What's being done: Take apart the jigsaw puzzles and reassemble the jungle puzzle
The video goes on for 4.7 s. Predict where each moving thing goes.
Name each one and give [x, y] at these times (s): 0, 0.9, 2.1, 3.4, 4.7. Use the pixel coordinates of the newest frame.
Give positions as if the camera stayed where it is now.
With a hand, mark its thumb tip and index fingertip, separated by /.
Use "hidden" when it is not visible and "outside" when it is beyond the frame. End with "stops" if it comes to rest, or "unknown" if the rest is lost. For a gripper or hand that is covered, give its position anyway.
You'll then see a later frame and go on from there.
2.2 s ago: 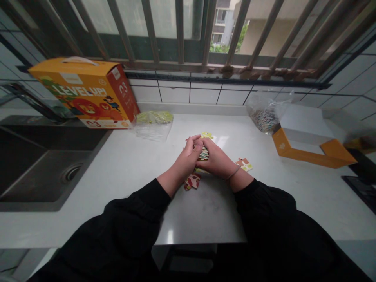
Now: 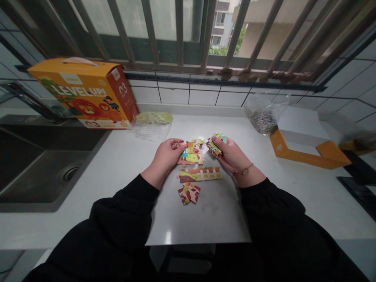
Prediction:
stack of colorful puzzle pieces: [217, 145] [208, 149] [205, 153] [205, 154] [208, 150]
left hand: [190, 145]/[185, 143] [197, 144]/[195, 145] [195, 165]/[190, 153] [194, 163]/[193, 154] [201, 165]/[196, 149]
right hand: [212, 137]/[214, 140] [203, 146]/[203, 142] [195, 158]/[202, 149] [198, 162]/[201, 149] [203, 159]/[206, 144]

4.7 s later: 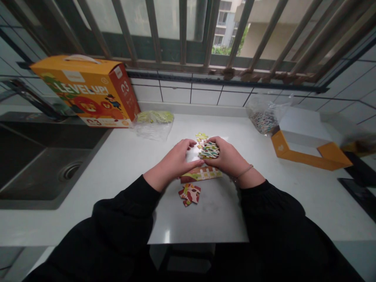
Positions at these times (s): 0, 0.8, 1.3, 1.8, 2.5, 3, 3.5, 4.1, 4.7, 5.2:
stack of colorful puzzle pieces: [210, 150] [225, 138] [220, 143] [212, 149] [201, 155] [215, 144] [209, 149] [212, 146] [211, 147] [206, 152]
fence-pattern puzzle strip: [200, 173] [189, 164] [193, 161] [195, 161] [191, 159] [197, 164] hidden hidden hidden hidden
small pile of red-brown puzzle pieces: [190, 195] [190, 195] [190, 195] [190, 195] [190, 195] [190, 195] [190, 195] [189, 184] [187, 174] [184, 167]
left hand: [202, 165]/[198, 148] [192, 156]/[185, 152] [193, 148]/[187, 148] [198, 149]/[192, 148] [189, 139]/[185, 141] [200, 173]/[196, 161] [200, 154]/[195, 147] [188, 195]/[190, 180] [187, 189]/[194, 168] [187, 180]/[184, 171]
right hand: [204, 159]/[207, 143] [214, 142]/[225, 133] [211, 144]/[215, 138] [206, 151]/[203, 146] [197, 153]/[195, 150] [211, 138]/[207, 139] [204, 146]/[204, 142] [208, 140]/[209, 140] [207, 143]/[208, 141] [203, 152]/[202, 145]

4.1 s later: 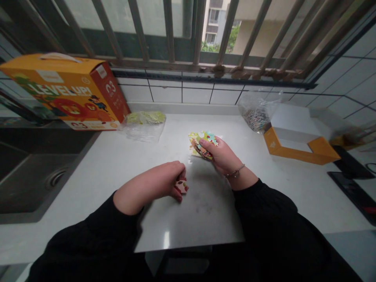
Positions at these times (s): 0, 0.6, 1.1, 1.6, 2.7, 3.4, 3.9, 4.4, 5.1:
stack of colorful puzzle pieces: [204, 146] [202, 148] [197, 152] [188, 156] [190, 168] stops
small pile of red-brown puzzle pieces: [181, 186] [179, 176] [176, 169] hidden hidden hidden hidden hidden hidden
pink and white puzzle piece: hidden hidden hidden hidden [198, 146] [195, 143] [195, 138] [234, 156] [225, 156]
brown and yellow puzzle piece: [237, 163] [237, 163] [237, 163] [237, 163] [237, 163] [237, 163] [237, 163] [228, 165] hidden
left hand: [181, 197]/[182, 182] [180, 191]/[186, 169] [180, 183]/[176, 173] [178, 142]/[182, 150] [194, 183]/[199, 159] [194, 181]/[198, 160] [193, 182]/[197, 160] [192, 183]/[196, 159] [192, 182]/[194, 160]
right hand: [199, 140]/[201, 140] [198, 143]/[199, 141] [194, 154]/[193, 145] [182, 169]/[187, 149] [197, 151]/[199, 145] [194, 145]/[192, 138] [193, 141]/[195, 130] [230, 157]/[231, 153] [220, 158]/[221, 156]

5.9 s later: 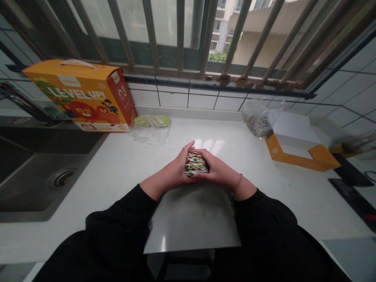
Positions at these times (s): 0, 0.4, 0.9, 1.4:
left hand: [202, 182]/[194, 141] [201, 175]/[198, 145] [185, 142]/[195, 145] [188, 144]/[196, 145]

